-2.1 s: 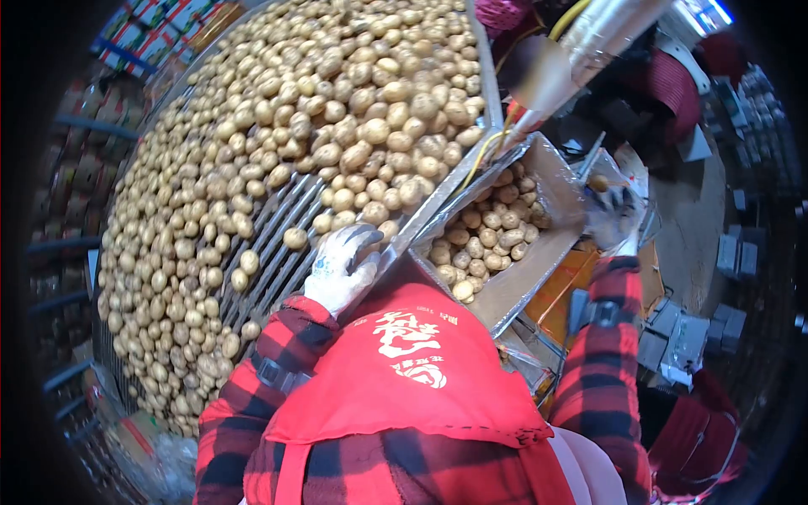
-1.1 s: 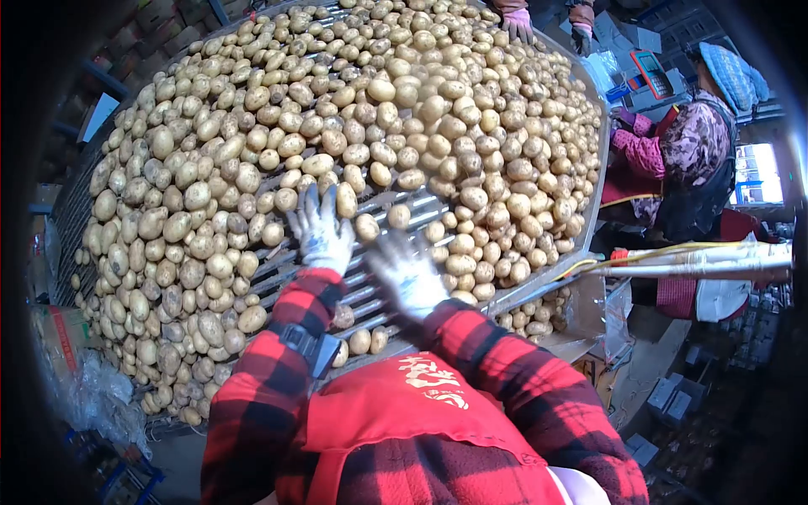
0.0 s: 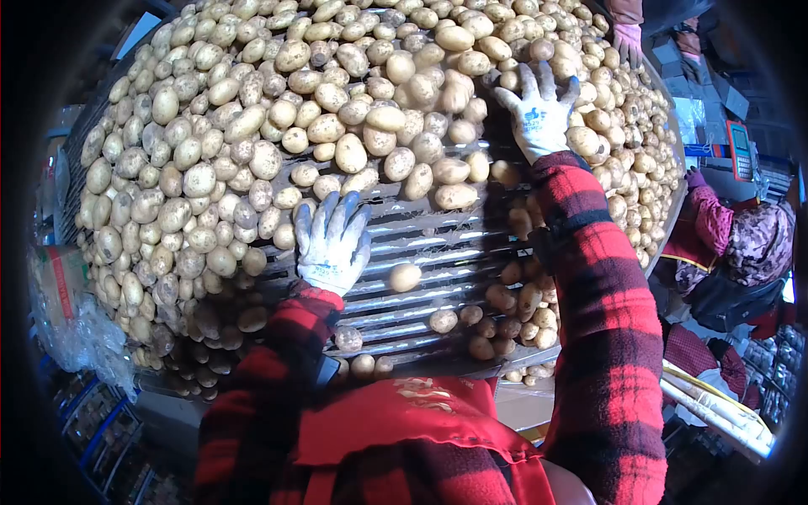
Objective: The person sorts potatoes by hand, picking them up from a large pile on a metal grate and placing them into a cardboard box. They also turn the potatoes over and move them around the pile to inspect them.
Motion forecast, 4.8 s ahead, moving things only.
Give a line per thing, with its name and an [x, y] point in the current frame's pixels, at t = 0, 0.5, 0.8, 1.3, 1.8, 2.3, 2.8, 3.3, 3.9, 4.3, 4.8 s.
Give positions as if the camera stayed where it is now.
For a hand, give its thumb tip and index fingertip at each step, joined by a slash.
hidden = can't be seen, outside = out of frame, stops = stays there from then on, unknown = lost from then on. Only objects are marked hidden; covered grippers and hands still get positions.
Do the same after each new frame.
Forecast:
left hand: [362, 236]/[365, 208] [361, 236]/[362, 210] [358, 237]/[361, 205] [357, 241]/[359, 215] [201, 230]/[181, 207] [99, 207]/[100, 200] [248, 214]/[207, 188] [456, 266]/[462, 222] [325, 307]/[321, 278] [337, 324]/[341, 294] [325, 363]/[336, 350]
right hand: [516, 102]/[498, 89] [537, 109]/[534, 88] [369, 187]/[340, 165] [578, 90]/[574, 62] [318, 218]/[283, 182] [142, 174]/[135, 130] [321, 164]/[279, 118] [470, 328]/[489, 303] [398, 317]/[409, 287] [446, 295]/[446, 264] [462, 299]/[467, 265]

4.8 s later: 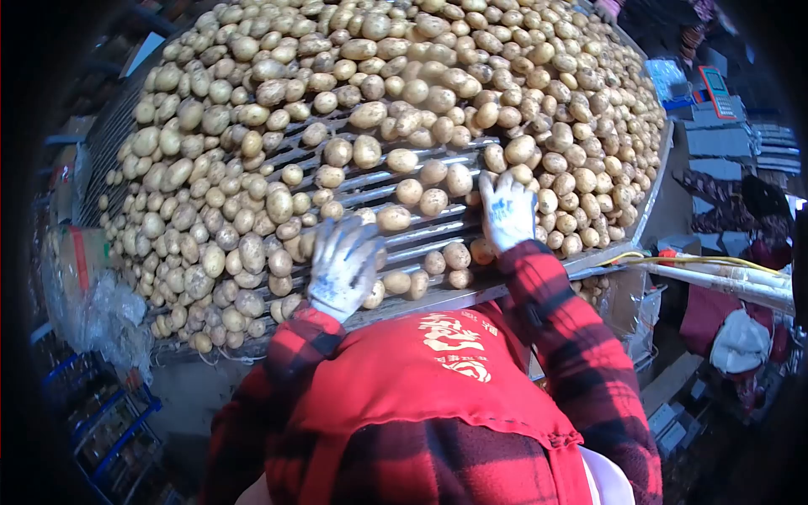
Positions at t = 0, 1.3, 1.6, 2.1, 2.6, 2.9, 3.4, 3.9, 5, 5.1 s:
round yellow potato: hidden hidden hidden hidden hidden hidden hidden [453, 113] [585, 390] [588, 378]
oval yellow potato: hidden hidden hidden hidden hidden hidden [365, 57] [389, 104] hidden hidden
left hand: [367, 262]/[380, 240] [568, 336]/[599, 320] [501, 304]/[524, 290] [396, 269]/[403, 251] [356, 232]/[363, 215] [354, 234]/[363, 219] [368, 74]/[366, 49] [393, 100]/[403, 87] [507, 302]/[515, 292] [487, 293]/[496, 283]
right hand: [490, 207]/[489, 173] [586, 388]/[579, 367] [606, 379]/[612, 377] [386, 145]/[389, 110] [367, 128]/[355, 118] [346, 63]/[349, 51] [412, 107]/[410, 96] [477, 110]/[442, 102] [604, 387]/[597, 381] [617, 370]/[618, 371]

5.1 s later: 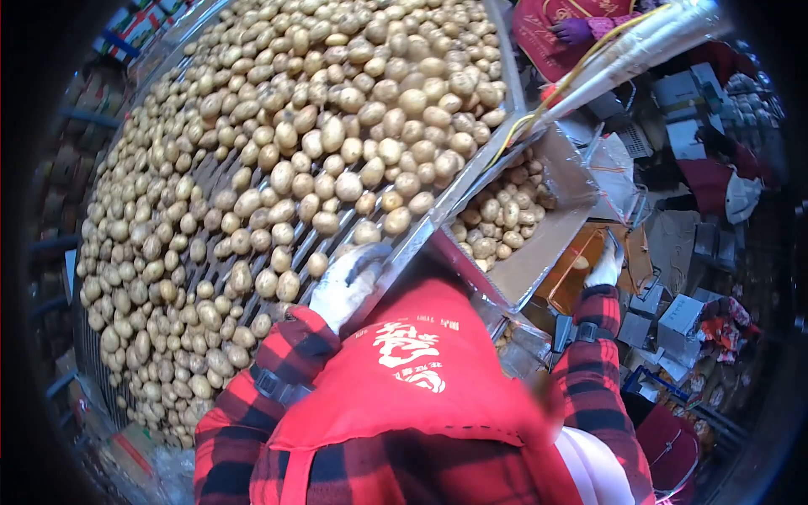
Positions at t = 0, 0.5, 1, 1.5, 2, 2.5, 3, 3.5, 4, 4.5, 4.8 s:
round speckled potato: hidden hidden hidden [199, 321] [193, 350] [195, 388] [200, 344] [286, 290] [533, 300] hidden hidden
oval yellow potato: hidden hidden hidden hidden [178, 328] [174, 369] [182, 312] [299, 249] [553, 294] hidden hidden
round yellow potato: hidden hidden hidden hidden hidden hidden [189, 281] [368, 238] [578, 288] hidden hidden
round yellow potato: hidden hidden hidden hidden hidden hidden [214, 289] [387, 284] [570, 320] hidden hidden
left hand: [376, 272]/[383, 256] [329, 307]/[327, 288] [296, 320]/[298, 298] [185, 329]/[184, 308] [173, 348]/[171, 323] [177, 390]/[170, 361] [166, 332]/[168, 299] [284, 266]/[303, 224] [560, 272]/[558, 265] [538, 232]/[529, 222] [351, 249]/[348, 225]
right hand: [603, 237]/[608, 236] [268, 270]/[245, 262] [177, 242]/[153, 242] [153, 298]/[134, 282] [156, 318]/[140, 313] [158, 301]/[137, 303] [184, 263]/[180, 249] [388, 235]/[349, 227] [585, 296]/[571, 274] [613, 278]/[605, 270] [472, 214]/[471, 184]

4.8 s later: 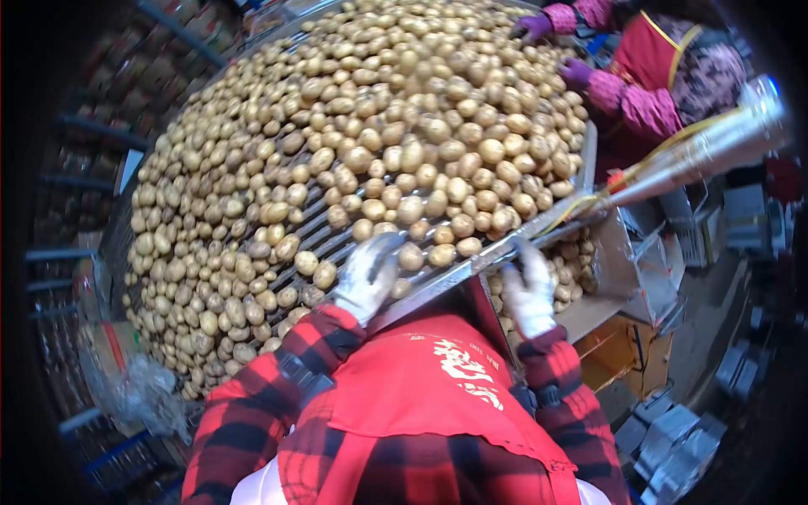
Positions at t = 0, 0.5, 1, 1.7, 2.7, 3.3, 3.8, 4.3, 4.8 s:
brownish potato: hidden hidden hidden hidden hidden hidden hidden [374, 231] [461, 242]
left hand: [392, 263]/[397, 242] [331, 297]/[325, 263] [319, 212]/[314, 191] [391, 247]/[394, 215] [358, 265]/[355, 244] [355, 269]/[352, 247] [358, 263]/[356, 243] [361, 257]/[355, 236] [361, 258]/[355, 230]
right hand: [508, 271]/[517, 244] [432, 145]/[426, 120] [340, 169]/[336, 166] [539, 251]/[518, 240] [460, 235]/[465, 209] [428, 68]/[430, 55] [407, 150]/[404, 141] [387, 273]/[381, 251] [369, 232]/[362, 214]

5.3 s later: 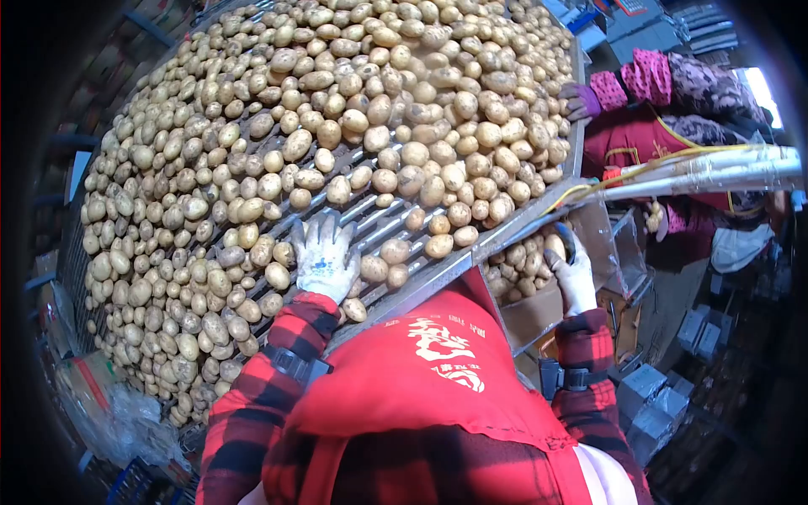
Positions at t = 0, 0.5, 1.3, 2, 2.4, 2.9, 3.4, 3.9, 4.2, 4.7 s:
oval speckled potato: hidden hidden hidden [212, 188] [218, 203] [237, 235] [274, 200] [456, 260] hidden hidden
yellow potato with dark spot: hidden hidden hidden hidden hidden [259, 113] [324, 199] [473, 291] [567, 274] hidden
left hand: [354, 255]/[348, 225] [328, 191]/[332, 169] [322, 154]/[324, 140] [192, 183]/[201, 166] [198, 198]/[204, 183] [215, 230]/[226, 209] [268, 195]/[275, 175] [259, 134]/[251, 112] [255, 133]/[251, 117] [456, 290]/[479, 251]
right hand: [552, 255]/[560, 229] [371, 114]/[367, 82] [275, 74]/[269, 57] [204, 121]/[199, 105] [289, 159]/[260, 143] [262, 126]/[260, 100] [314, 171]/[298, 174] [484, 257]/[453, 234] [563, 267]/[567, 254] [512, 283]/[510, 259]

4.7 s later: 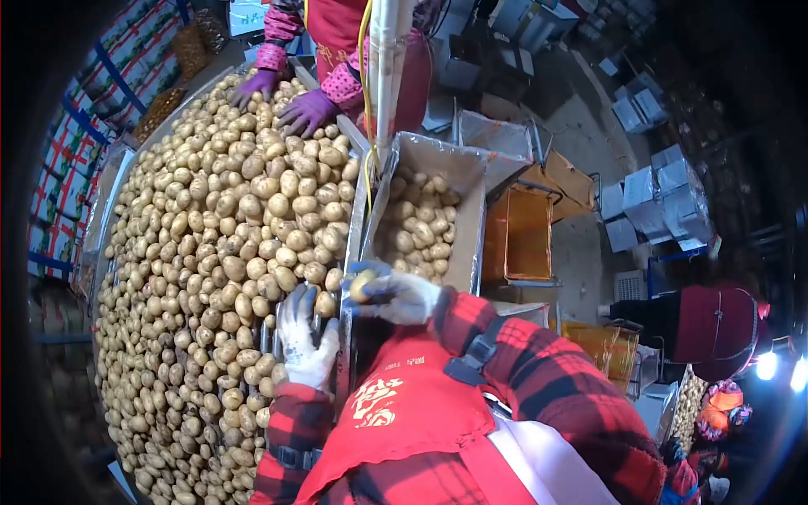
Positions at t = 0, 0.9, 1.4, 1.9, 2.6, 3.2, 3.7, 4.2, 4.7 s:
left hand: [337, 329]/[317, 292] [264, 376]/[245, 363] [264, 390]/[240, 377] [241, 378]/[221, 370] [205, 412]/[210, 391] [229, 405]/[220, 394] [216, 402]/[217, 382] stops
right hand: [366, 283]/[353, 268] [276, 313]/[241, 301] [182, 220]/[166, 217] [223, 357]/[205, 348] [197, 380]/[193, 376] [220, 281]/[211, 265] [186, 340]/[179, 338] [181, 336]/[180, 331] [197, 341]/[199, 337]

